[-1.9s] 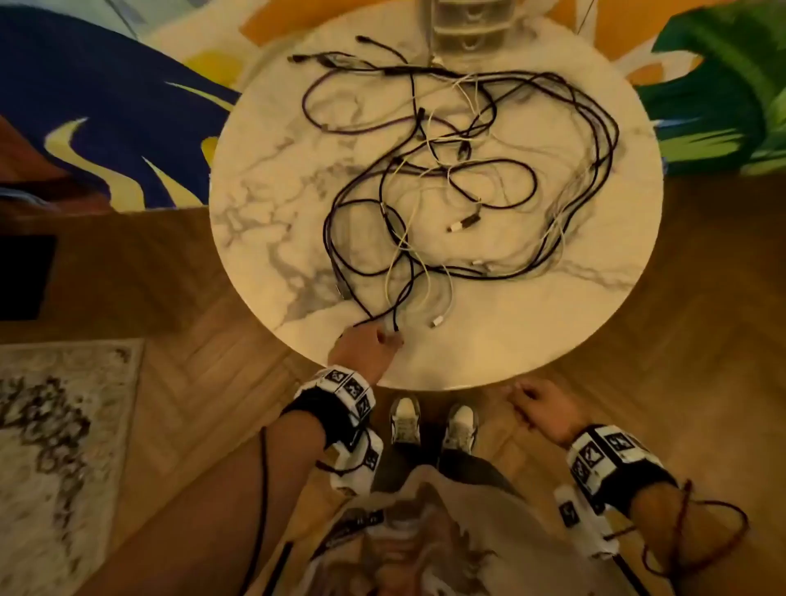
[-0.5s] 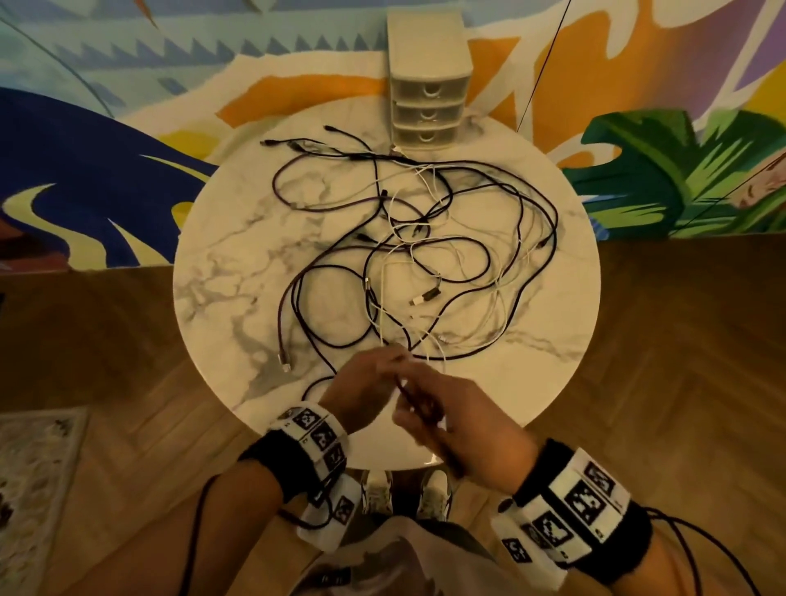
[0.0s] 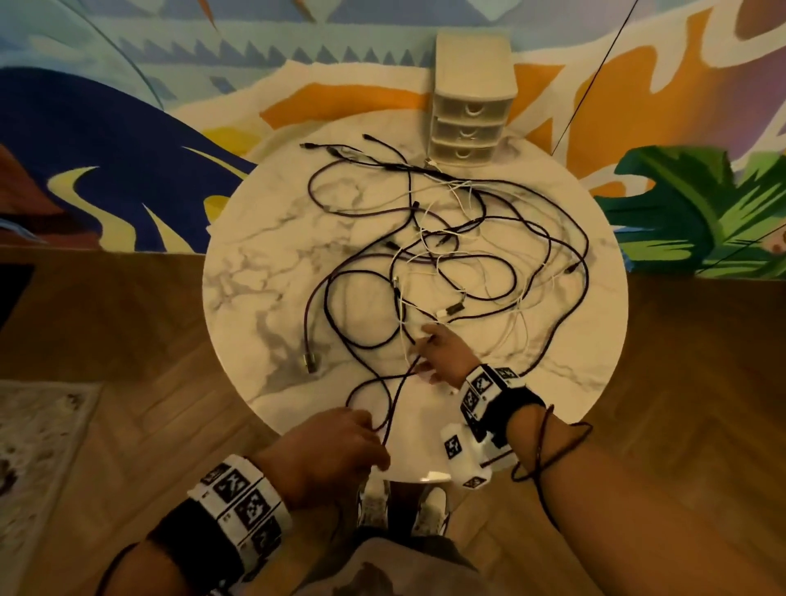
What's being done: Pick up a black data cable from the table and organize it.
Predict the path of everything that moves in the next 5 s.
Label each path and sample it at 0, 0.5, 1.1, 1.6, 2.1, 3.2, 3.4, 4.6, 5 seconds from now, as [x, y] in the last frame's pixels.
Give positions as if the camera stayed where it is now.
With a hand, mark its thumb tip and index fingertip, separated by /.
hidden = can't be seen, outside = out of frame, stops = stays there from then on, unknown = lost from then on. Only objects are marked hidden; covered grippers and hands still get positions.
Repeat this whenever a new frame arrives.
black USB cable: [408, 369] [394, 387] [355, 320] [420, 415] [435, 376] [531, 370] [569, 363] [666, 370] [691, 343]
left hand: [370, 453]/[391, 460] [398, 353]/[407, 372] [271, 322]/[273, 339] [391, 431]/[380, 452] [429, 378]/[439, 376] [538, 342]/[528, 343] [562, 265]/[540, 268] [685, 350]/[668, 348] [769, 329]/[741, 323]
right hand: [416, 342]/[416, 332] [383, 406]/[385, 385] [491, 314]/[487, 316] [433, 320]/[421, 332] [453, 343]/[420, 360] [529, 374]/[527, 413] [587, 432]/[582, 467] [680, 420]/[678, 456] [698, 452]/[692, 462]

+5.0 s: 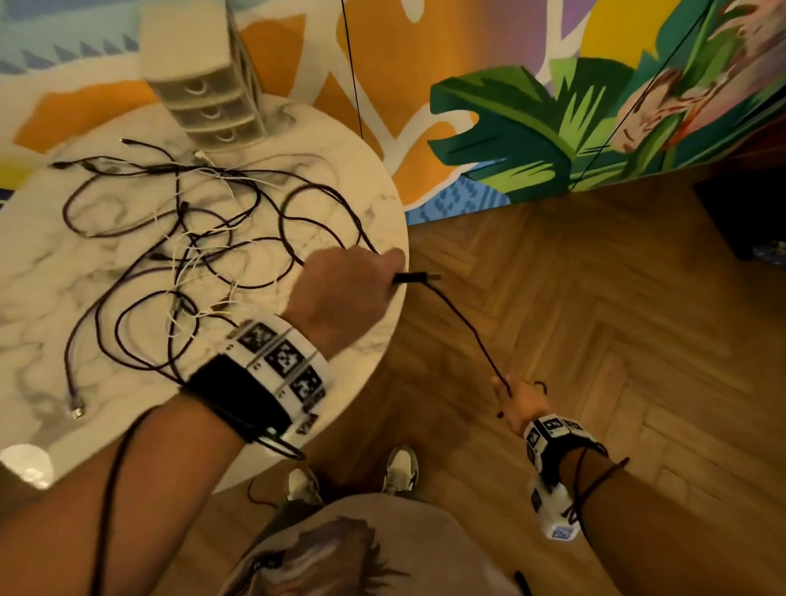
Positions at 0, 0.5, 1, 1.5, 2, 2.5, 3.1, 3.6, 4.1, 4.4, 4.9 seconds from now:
black USB cable: [430, 285] [439, 326] [419, 364] [364, 392] [242, 423] [319, 369] [305, 375] [333, 379] [328, 357] [346, 348] [311, 336]
black cable with metal plug: [178, 379] [178, 379] [178, 379] [217, 414] [167, 455] [160, 431] [203, 439] [220, 324] [251, 339] [254, 364] [246, 335]
left hand: [405, 269]/[395, 266] [462, 317]/[455, 320] [442, 349]/[436, 347] [240, 430]/[227, 431] [252, 463]/[253, 462] [120, 381]/[159, 407] [201, 452]/[203, 487] [267, 326]/[283, 329] [279, 312]/[300, 323] [283, 315]/[292, 331] [244, 315]/[273, 322]
right hand: [493, 380]/[499, 389] [423, 330]/[420, 288] [397, 358]/[391, 368] [329, 355]/[325, 388] [208, 405]/[217, 431] [294, 337]/[288, 346] [295, 372]/[295, 379] [308, 340]/[297, 363] [298, 325]/[299, 355] [317, 305]/[295, 329] [293, 328]/[279, 335]

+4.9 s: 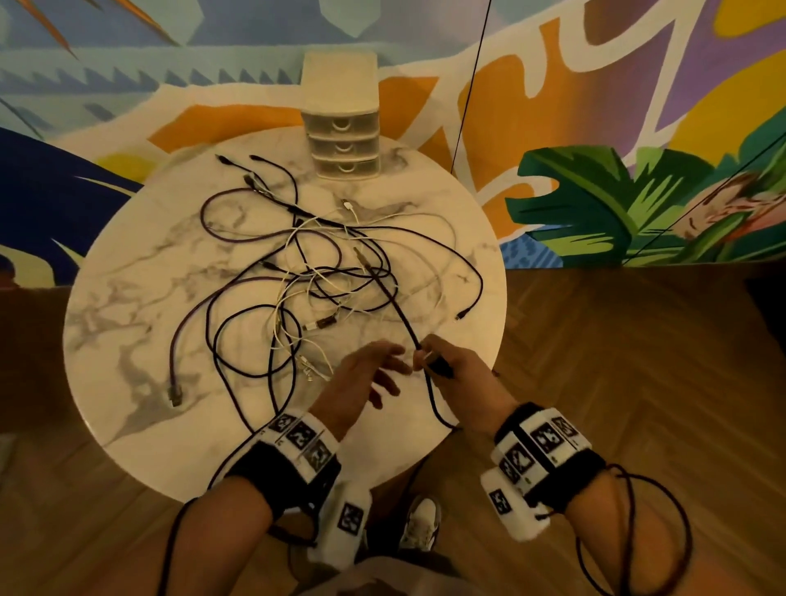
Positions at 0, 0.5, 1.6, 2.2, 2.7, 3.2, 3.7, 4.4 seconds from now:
black USB cable: [447, 374] [477, 384] [491, 364] [426, 399] [522, 344] [590, 384] [640, 429] [676, 392]
black cable with metal plug: [426, 366] [461, 364] [477, 404] [414, 423] [413, 359] [471, 411] [607, 432] [775, 440]
left hand: [383, 341]/[404, 353] [451, 320]/[460, 319] [469, 440]/[467, 455] [409, 400]/[400, 395] [261, 370]/[249, 410] [486, 493]/[466, 531] [573, 443]/[544, 456] [739, 350]/[728, 384]
right hand: [428, 363]/[417, 367] [449, 357]/[443, 384] [478, 319]/[451, 339] [393, 370]/[401, 414] [508, 307]/[500, 333] [578, 333]/[572, 366] [633, 374]/[605, 400] [684, 369]/[643, 345]

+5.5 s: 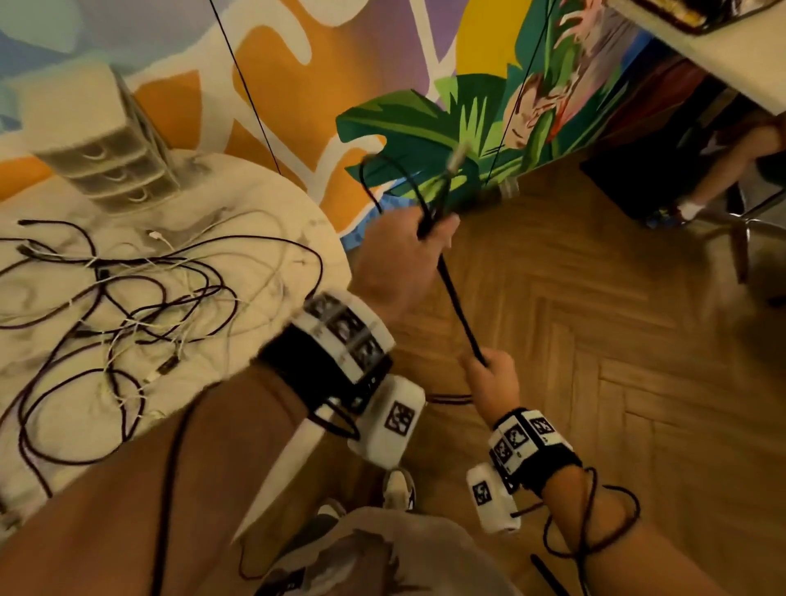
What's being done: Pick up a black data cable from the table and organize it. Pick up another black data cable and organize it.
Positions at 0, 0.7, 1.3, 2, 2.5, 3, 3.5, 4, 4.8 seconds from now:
black USB cable: [442, 270] [420, 232] [429, 302] [436, 320] [430, 323] [406, 326] [411, 331] [316, 319] [338, 273]
black cable with metal plug: [442, 270] [420, 232] [429, 302] [436, 320] [430, 323] [406, 326] [411, 331] [316, 319] [338, 273]
thin black cable: [227, 237] [227, 237] [227, 237] [227, 237] [227, 237] [227, 237] [241, 243] [226, 260] [236, 241]
left hand: [455, 219]/[453, 245] [445, 189]/[449, 190] [425, 267]/[413, 288] [439, 331]/[430, 319] [458, 279]/[436, 272] [414, 293]/[407, 297] [321, 304]/[313, 304] [273, 305]/[288, 316] [216, 352]/[216, 368]
right hand: [460, 355]/[475, 372] [494, 425]/[504, 423] [460, 365]/[460, 384] [395, 305]/[375, 323] [399, 312]/[397, 311] [389, 314]/[382, 321] [382, 302]/[395, 337] [289, 302]/[297, 321] [309, 234]/[317, 268]

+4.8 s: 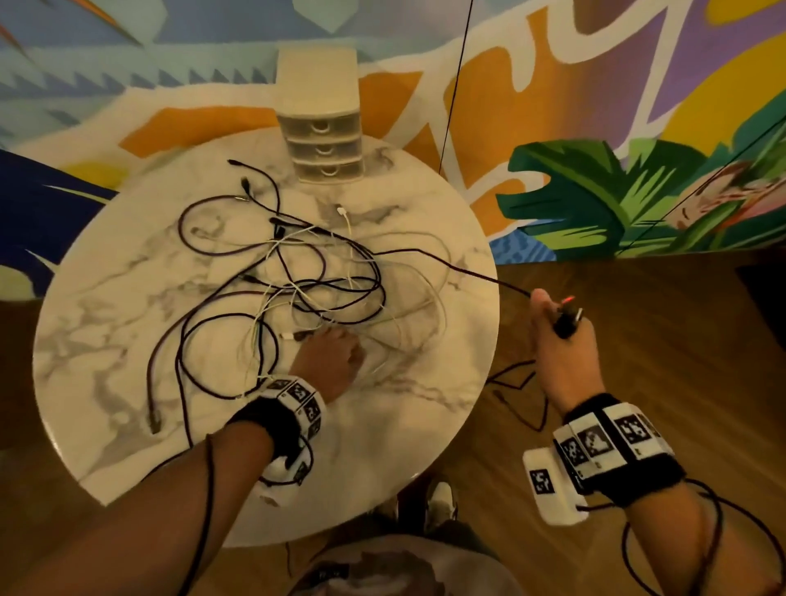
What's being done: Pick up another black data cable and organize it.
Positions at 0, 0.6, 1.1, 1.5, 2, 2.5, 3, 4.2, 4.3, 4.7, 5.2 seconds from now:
black USB cable: [555, 344] [503, 392] [474, 365] [505, 386] [508, 369] [549, 359] [576, 356] [600, 300] [592, 298] [602, 301] [659, 219]
black cable with metal plug: [555, 344] [503, 392] [474, 365] [505, 386] [508, 369] [549, 359] [576, 356] [600, 300] [592, 298] [602, 301] [659, 219]
thin black cable: [424, 253] [428, 362] [424, 330] [463, 348] [500, 342] [547, 359] [609, 367] [637, 307] [629, 305] [639, 306] [707, 223]
left hand: [365, 348]/[354, 359] [398, 304]/[419, 314] [386, 292]/[400, 299] [403, 270]/[420, 288] [484, 300]/[482, 324] [535, 305]/[527, 323] [619, 315]/[618, 315] [680, 262]/[660, 292] [702, 246]/[666, 284] [652, 317]/[598, 310] outside/[739, 215]
right hand: [533, 291]/[536, 331] [481, 377]/[475, 383] [444, 338]/[444, 364] [478, 372]/[477, 393] [462, 346]/[476, 378] [519, 324]/[502, 362] [532, 337]/[540, 372] [547, 357]/[581, 384] [552, 359]/[585, 386] [591, 335]/[602, 353] [600, 375]/[629, 397]

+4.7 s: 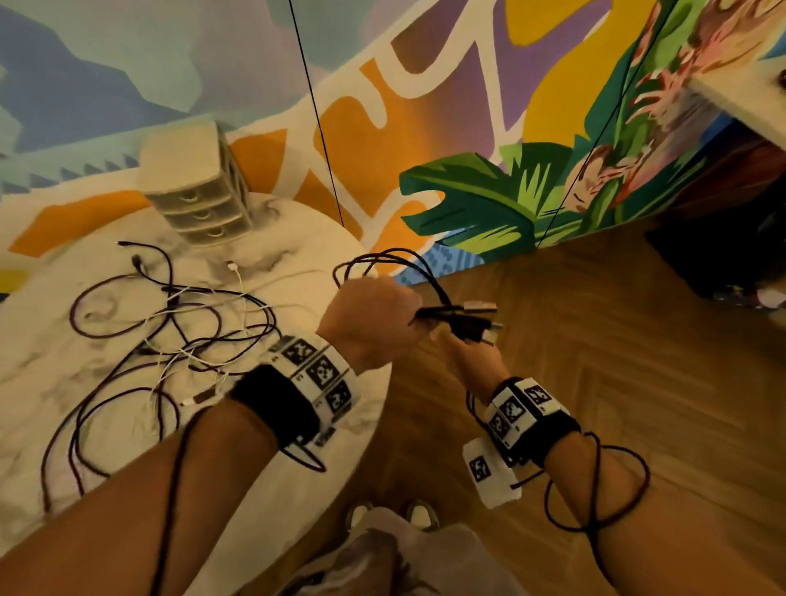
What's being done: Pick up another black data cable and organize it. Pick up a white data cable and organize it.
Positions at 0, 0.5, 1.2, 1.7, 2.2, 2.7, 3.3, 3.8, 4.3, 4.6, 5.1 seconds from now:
black USB cable: [424, 301] [440, 223] [443, 316] [375, 322] [440, 352] [440, 381] [396, 393] [309, 434] [250, 440] [217, 457] [263, 430]
black cable with metal plug: [424, 301] [440, 223] [443, 316] [375, 322] [440, 352] [440, 381] [396, 393] [309, 434] [250, 440] [217, 457] [263, 430]
thin black cable: [424, 301] [440, 223] [443, 316] [375, 322] [440, 352] [440, 381] [396, 393] [309, 434] [250, 440] [217, 457] [263, 430]
white data cable: [209, 375] [209, 375] [209, 375] [209, 375] [209, 375] [209, 375] [205, 430] [143, 458] [106, 443] [73, 458] [173, 451]
left hand: [443, 308]/[417, 310] [460, 169]/[449, 215] [466, 313]/[449, 333] [399, 293]/[375, 315] [438, 372]/[446, 372] [449, 355]/[447, 346] [248, 465]/[231, 458] [256, 474]/[258, 464] [189, 439]/[214, 414] [184, 435]/[218, 422] [211, 454]/[216, 444]
right hand: [439, 332]/[443, 346] [472, 365]/[491, 379] [416, 351]/[409, 335] [433, 364]/[439, 346] [405, 327]/[379, 358] [400, 381]/[387, 372] [370, 370]/[350, 402] [282, 442]/[253, 439] [209, 435]/[195, 430] [166, 452]/[164, 451] [250, 381]/[242, 431]

